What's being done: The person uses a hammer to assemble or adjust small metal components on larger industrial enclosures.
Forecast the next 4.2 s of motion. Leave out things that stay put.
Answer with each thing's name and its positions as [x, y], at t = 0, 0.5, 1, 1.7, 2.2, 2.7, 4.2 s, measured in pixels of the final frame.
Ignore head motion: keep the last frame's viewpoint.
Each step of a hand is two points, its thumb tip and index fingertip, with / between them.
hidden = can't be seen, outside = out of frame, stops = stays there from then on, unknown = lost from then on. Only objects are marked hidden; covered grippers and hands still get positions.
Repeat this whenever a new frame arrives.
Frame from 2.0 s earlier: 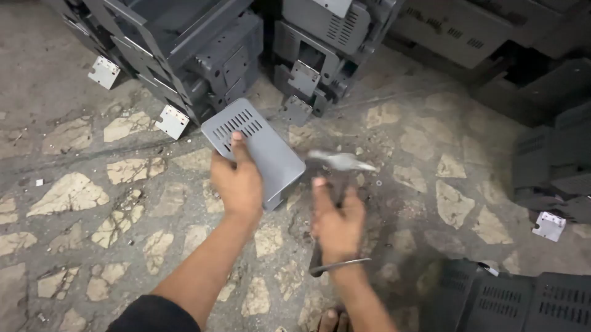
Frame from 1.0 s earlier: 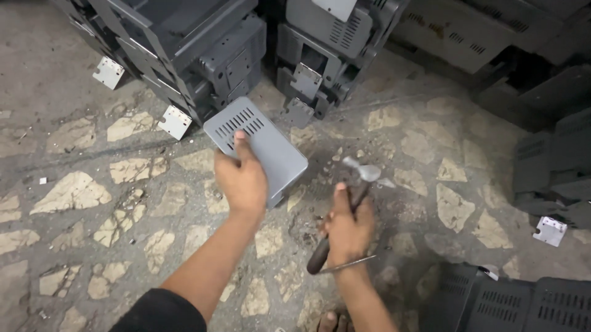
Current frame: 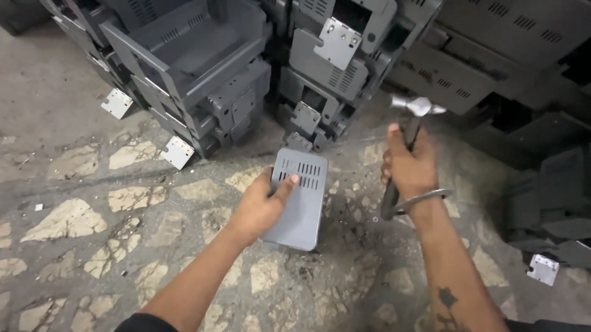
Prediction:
steel hammer with dark handle: [409, 143] [405, 161] [391, 165] [378, 168] [384, 171] [379, 161] [375, 169]
right hand: [387, 130]/[391, 142] [385, 151]/[386, 157] [372, 155]/[378, 159] [359, 161]/[366, 164] [365, 162]/[373, 165] [363, 154]/[367, 157] [355, 168]/[356, 171]

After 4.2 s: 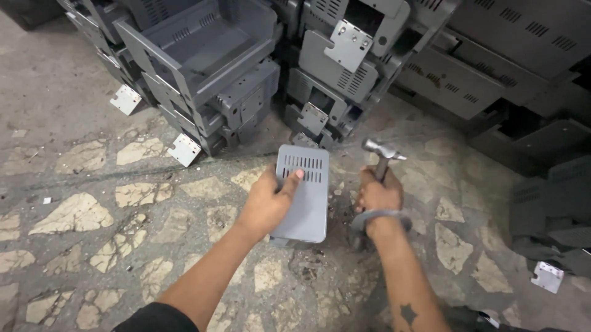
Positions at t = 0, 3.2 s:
gray vented metal enclosure: [301, 195] [243, 73]
left hand: [299, 172]/[286, 174] outside

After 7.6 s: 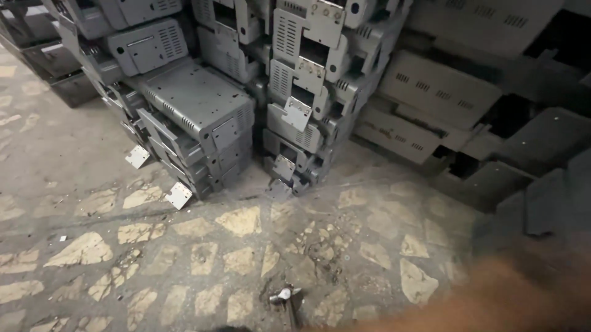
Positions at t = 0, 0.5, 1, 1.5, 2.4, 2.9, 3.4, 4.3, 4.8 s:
steel hammer with dark handle: [290, 312] [290, 312] [284, 305] [238, 250] [261, 246] [259, 252] [239, 257] [262, 238] [230, 250]
gray vented metal enclosure: hidden [252, 228] [225, 233] [228, 226] stops
left hand: [448, 218]/[432, 222] [252, 202]/[253, 210] [223, 213]/[223, 218] [227, 208]/[215, 215] [226, 211]/[216, 219] [227, 212]/[216, 221] [224, 212]/[213, 219] stops

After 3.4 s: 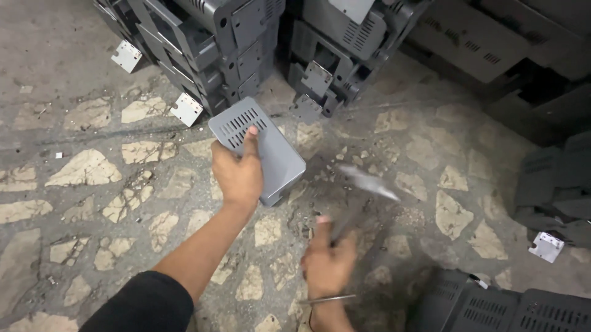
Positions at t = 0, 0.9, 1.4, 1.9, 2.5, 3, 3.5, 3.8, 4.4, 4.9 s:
steel hammer with dark handle: [349, 217] [375, 180] [327, 201] [316, 193] [357, 165] [352, 113] [319, 53] [308, 55] [334, 5] [353, 33]
gray vented metal enclosure: [259, 151] [261, 151] [261, 147] [260, 147] [260, 144] [272, 143] [276, 139] stops
left hand: [253, 128]/[236, 137] [253, 129]/[238, 140] [251, 125]/[237, 139] [251, 126]/[235, 138] [252, 123]/[237, 138] [271, 120]/[253, 131] [271, 115]/[250, 129] [271, 115]/[251, 130] [272, 119]/[253, 130] [272, 119]/[251, 136]
right hand: [330, 217]/[326, 237] [349, 201]/[354, 212] [312, 221]/[318, 232] [312, 215]/[316, 226] [352, 189]/[356, 200] [356, 148]/[376, 133] [331, 90]/[337, 57] [328, 91]/[331, 55] [340, 49]/[353, 11] [344, 78]/[362, 49]

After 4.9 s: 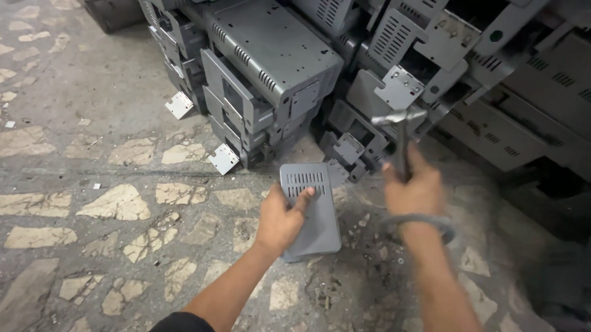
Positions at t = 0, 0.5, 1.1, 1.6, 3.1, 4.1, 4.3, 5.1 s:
steel hammer with dark handle: [403, 152] [396, 158] [357, 181] [346, 146] [360, 261] [314, 270] [368, 251] [380, 292]
gray vented metal enclosure: [310, 210] [309, 213] [308, 208] [309, 209] [313, 210] [289, 233] stops
left hand: [310, 191]/[288, 203] [310, 191]/[289, 198] [307, 189]/[288, 195] [309, 190]/[289, 199] [316, 270]/[316, 251] [262, 192]/[287, 202] [270, 197]/[280, 203] [278, 204]/[285, 211]
right hand: [380, 170]/[396, 147] [376, 176]/[393, 150] [350, 199]/[361, 170] [361, 162]/[353, 132] [350, 279]/[357, 266] [315, 296]/[329, 258] [349, 274]/[369, 246] [361, 318]/[389, 289]

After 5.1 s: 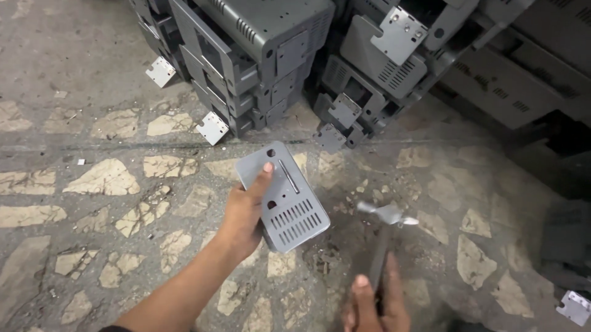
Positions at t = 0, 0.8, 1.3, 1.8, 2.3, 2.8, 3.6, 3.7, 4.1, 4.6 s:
steel hammer with dark handle: [380, 255] [373, 239] [376, 236] [392, 242] [420, 179] [439, 187] [395, 221] [396, 211] [406, 166] [366, 202]
gray vented metal enclosure: [283, 196] [283, 188] [285, 187] [283, 184] [282, 184] [282, 184] [291, 209] [292, 210] stops
left hand: [267, 168]/[276, 175] [294, 192]/[293, 186] [296, 191]/[294, 187] [293, 188]/[297, 184] [292, 186]/[296, 183] [292, 187]/[295, 183] [300, 211]/[297, 204] [302, 204]/[292, 197] [296, 192]/[294, 196] [296, 192]/[291, 192]
right hand: [359, 281]/[389, 251] [381, 260]/[398, 226] [370, 262]/[389, 233] [364, 260]/[393, 236] [404, 206]/[425, 180] [415, 212]/[431, 185] [389, 241]/[403, 213] [391, 233]/[406, 201] [398, 183]/[419, 154] [371, 216]/[385, 189]

